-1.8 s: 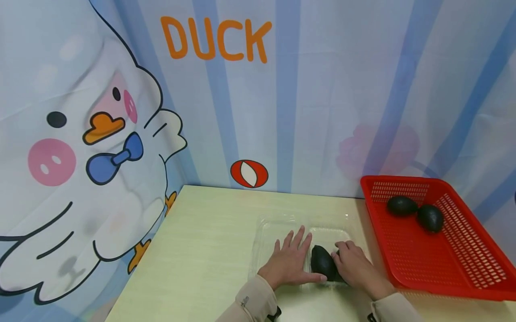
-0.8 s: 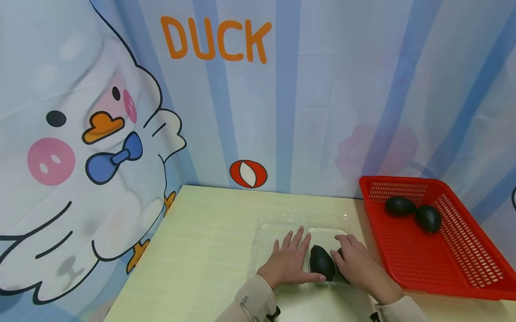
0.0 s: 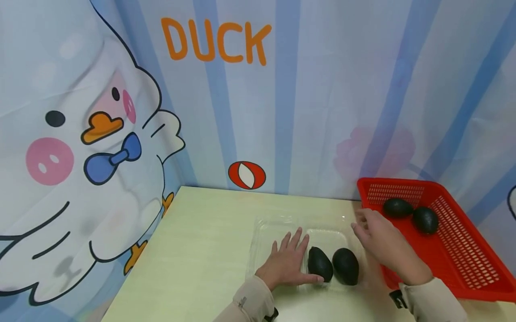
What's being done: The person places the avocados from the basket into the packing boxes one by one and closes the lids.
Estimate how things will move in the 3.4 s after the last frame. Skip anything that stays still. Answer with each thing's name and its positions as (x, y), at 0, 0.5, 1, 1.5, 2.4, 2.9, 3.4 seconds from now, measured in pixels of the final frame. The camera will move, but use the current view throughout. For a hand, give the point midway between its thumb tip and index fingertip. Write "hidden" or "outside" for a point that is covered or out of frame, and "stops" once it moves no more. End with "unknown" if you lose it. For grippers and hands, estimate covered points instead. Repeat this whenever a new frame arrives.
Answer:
right hand: (345, 215) (359, 206) (365, 204) (371, 200) (372, 199) (372, 204) (380, 205)

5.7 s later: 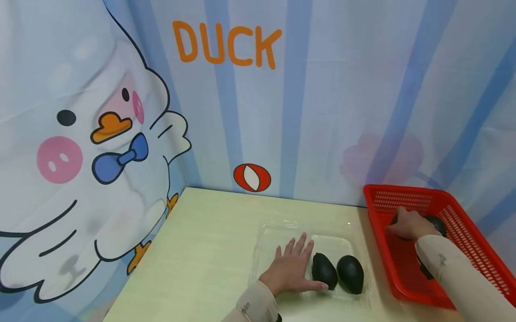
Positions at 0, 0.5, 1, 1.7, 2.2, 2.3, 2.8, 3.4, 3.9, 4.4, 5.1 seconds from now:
dark green avocado: (403, 224) (404, 221) (395, 218) (379, 220) (359, 220) (355, 221) (341, 225) (332, 231) (328, 234) (323, 241) (322, 241)
right hand: (382, 220) (383, 215) (375, 213) (360, 215) (342, 214) (339, 214) (328, 219) (321, 223) (319, 224) (317, 227) (319, 229)

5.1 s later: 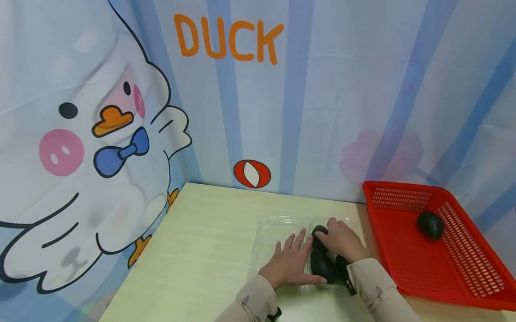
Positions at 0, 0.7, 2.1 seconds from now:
right hand: (318, 225) (332, 211) (394, 212)

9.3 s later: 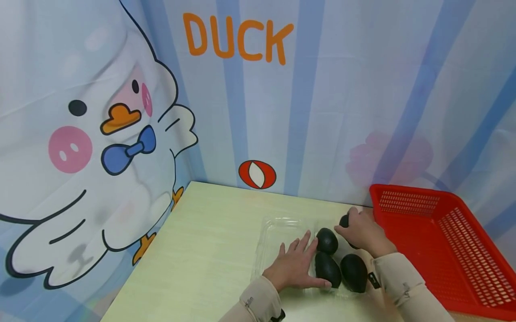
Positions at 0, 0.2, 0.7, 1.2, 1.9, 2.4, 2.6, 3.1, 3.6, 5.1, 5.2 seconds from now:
dark green avocado: (327, 269) (327, 269) (327, 269) (327, 269) (327, 269) (327, 269) (327, 269) (327, 269) (327, 269) (314, 264) (311, 263)
dark green avocado: (354, 273) (354, 273) (354, 273) (354, 273) (354, 273) (354, 273) (354, 273) (354, 273) (354, 273) (339, 277) (335, 277)
dark green avocado: (349, 225) (348, 227) (346, 232) (345, 234) (346, 244) (344, 246) (344, 246) (344, 246) (344, 246) (349, 253) (348, 254)
right hand: (336, 218) (335, 221) (335, 223) (333, 222) (336, 225) (337, 221) (336, 220) (335, 219) (335, 221) (339, 229) (340, 230)

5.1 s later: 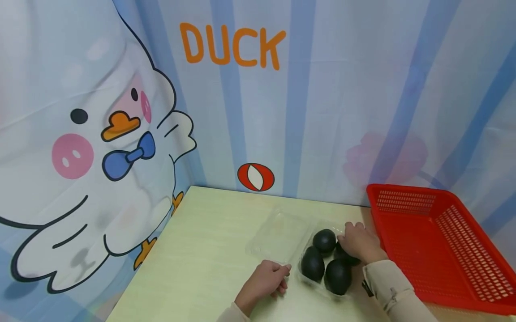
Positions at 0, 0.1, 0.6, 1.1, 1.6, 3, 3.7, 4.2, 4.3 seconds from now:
dark green avocado: (313, 264) (310, 264) (299, 256) (295, 250) (295, 244) stops
dark green avocado: (338, 276) (334, 276) (319, 276) (305, 274) (297, 268) stops
dark green avocado: (324, 241) (324, 241) (323, 242) (325, 247) (326, 250) stops
dark green avocado: (347, 252) (347, 254) (341, 261) (335, 271) (328, 274) stops
left hand: (288, 265) (285, 260) (277, 243) (277, 232) (284, 224) (284, 210) (279, 208) (276, 212) (275, 215)
right hand: (337, 229) (338, 230) (340, 238) (340, 249) (340, 253) (343, 229) (353, 218) (352, 225) (353, 226)

